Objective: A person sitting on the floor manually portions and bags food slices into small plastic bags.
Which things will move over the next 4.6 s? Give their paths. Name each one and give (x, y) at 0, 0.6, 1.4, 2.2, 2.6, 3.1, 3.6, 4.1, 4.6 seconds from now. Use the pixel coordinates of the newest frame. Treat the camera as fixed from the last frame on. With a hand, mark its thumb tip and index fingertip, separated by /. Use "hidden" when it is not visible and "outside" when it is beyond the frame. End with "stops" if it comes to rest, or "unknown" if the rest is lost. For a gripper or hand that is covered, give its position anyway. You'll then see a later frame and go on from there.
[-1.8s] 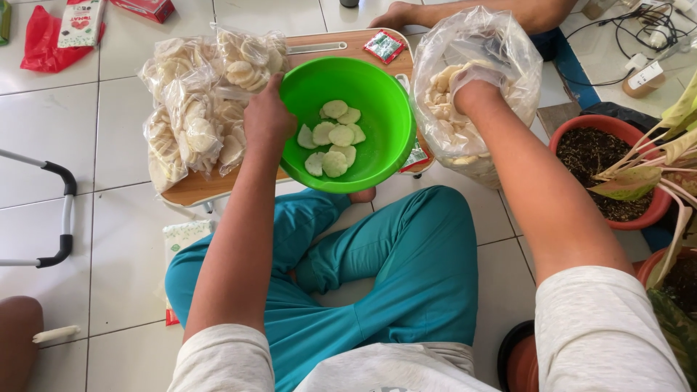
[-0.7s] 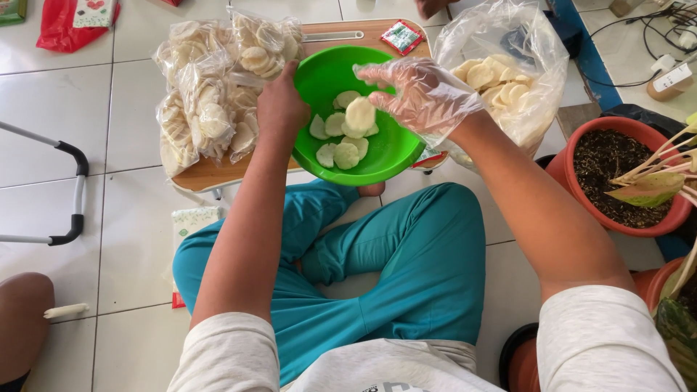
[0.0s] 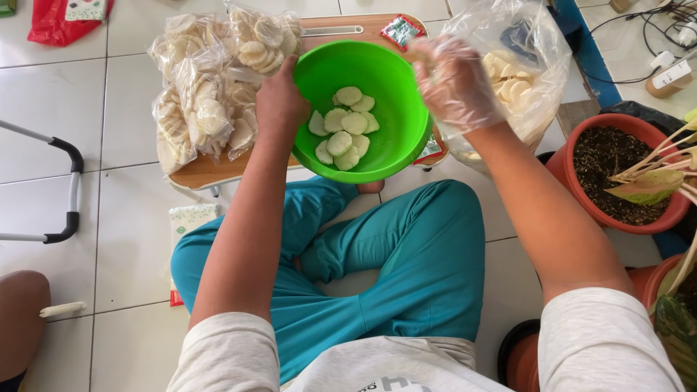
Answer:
pale round food slice: hidden hidden hidden (399, 91) (360, 146) stops
right hand: (421, 62)/(411, 47) (496, 88)/(503, 74) (488, 84)/(492, 82) (404, 90)/(410, 76) (359, 99)/(357, 79) (370, 126)/(366, 107) (364, 115)/(355, 97) (481, 54)/(477, 52) (461, 111)/(473, 92)

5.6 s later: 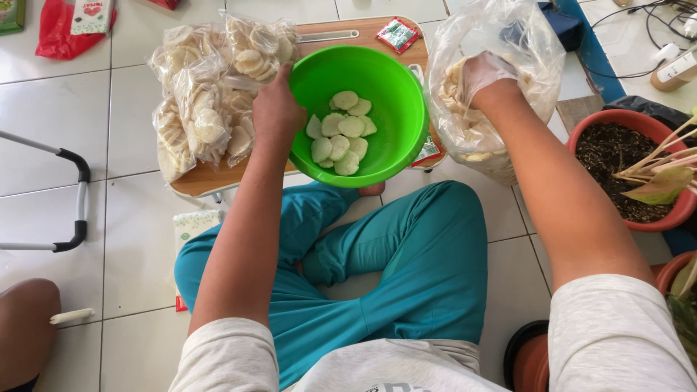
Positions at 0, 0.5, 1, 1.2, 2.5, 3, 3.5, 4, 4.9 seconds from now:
pale round food slice: hidden (423, 75) (342, 122) hidden hidden (348, 124) stops
right hand: (475, 83)/(485, 87) (437, 56)/(429, 60) (332, 107)/(327, 93) (345, 113)/(340, 102) (344, 119)/(332, 107) (479, 63)/(481, 65) (469, 75)/(474, 75) (461, 73)/(470, 81) (468, 87)/(473, 87)

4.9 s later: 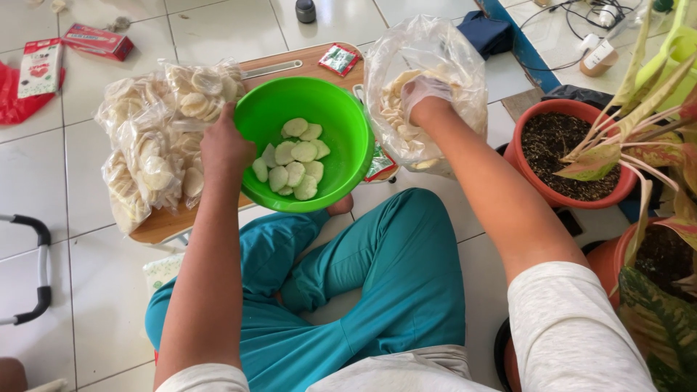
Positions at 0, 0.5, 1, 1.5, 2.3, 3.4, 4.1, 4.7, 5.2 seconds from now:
pale round food slice: hidden (328, 100) (275, 166) stops
pale round food slice: hidden hidden hidden hidden hidden hidden (378, 90) (287, 145) (287, 145)
right hand: (412, 101)/(417, 100) (344, 91)/(331, 71) (305, 137)/(297, 125) (299, 141)/(292, 129) (421, 93)/(428, 98) (442, 83)/(449, 88) (386, 70)/(390, 77) (288, 137)/(277, 128) (296, 146)/(287, 137)

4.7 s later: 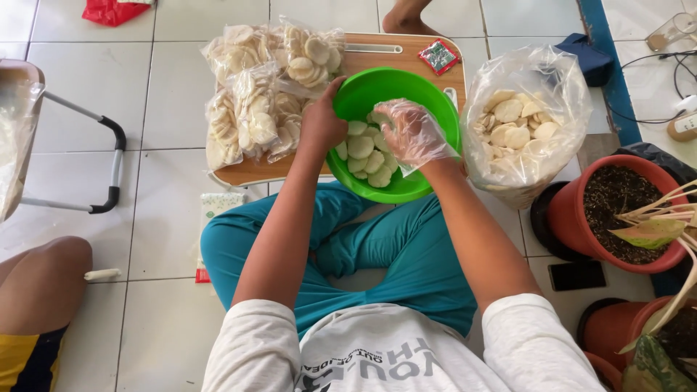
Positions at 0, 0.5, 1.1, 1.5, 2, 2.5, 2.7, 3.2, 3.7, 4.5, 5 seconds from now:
pale round food slice: hidden hidden hidden hidden hidden hidden (523, 102) (405, 137) (408, 146) (413, 159) (413, 159)
right hand: (384, 123)/(375, 111) (387, 133)/(380, 121) (501, 119)/(517, 117) (514, 128)/(525, 126) (515, 125)/(525, 125) (505, 118)/(510, 121) (527, 103)/(523, 90) (413, 138)/(402, 121) (406, 147)/(407, 136) (496, 127)/(500, 126) (497, 131)/(504, 129)

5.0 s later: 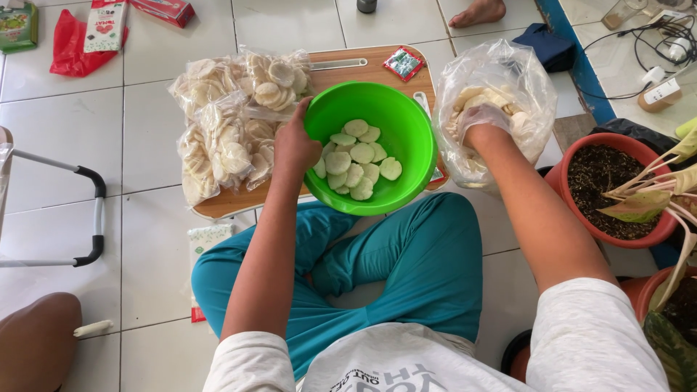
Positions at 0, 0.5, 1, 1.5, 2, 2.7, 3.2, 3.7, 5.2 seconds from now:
pale round food slice: hidden (469, 108) (398, 147) (388, 156) (386, 176) stops
right hand: (470, 127)/(477, 124) (475, 113)/(482, 117) (393, 147)/(398, 140) (387, 151)/(374, 145) (380, 151)/(380, 149) (477, 94)/(478, 102) (464, 126)/(467, 119) (449, 107)/(457, 116) (369, 150)/(368, 148)

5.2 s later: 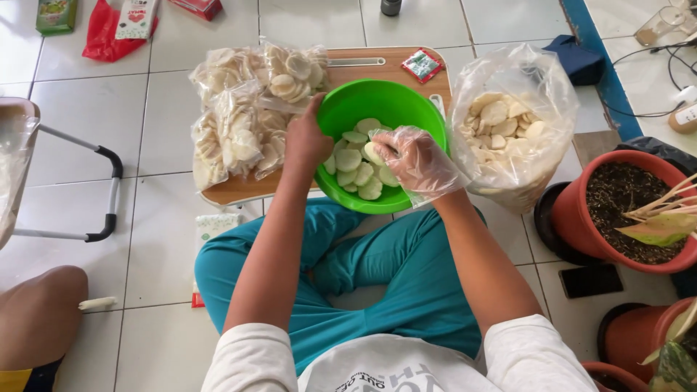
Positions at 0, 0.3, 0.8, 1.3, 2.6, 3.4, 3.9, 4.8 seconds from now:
pale round food slice: (375, 152) (380, 175) stops
pale round food slice: hidden hidden hidden hidden hidden (399, 150) (379, 152) (379, 152)
right hand: (376, 145)/(375, 143) (376, 145)/(372, 132) (369, 151)/(367, 142) (486, 113)/(481, 114) (480, 126)/(474, 114) (404, 144)/(402, 135) (387, 154)/(381, 142) (440, 128)/(437, 112)

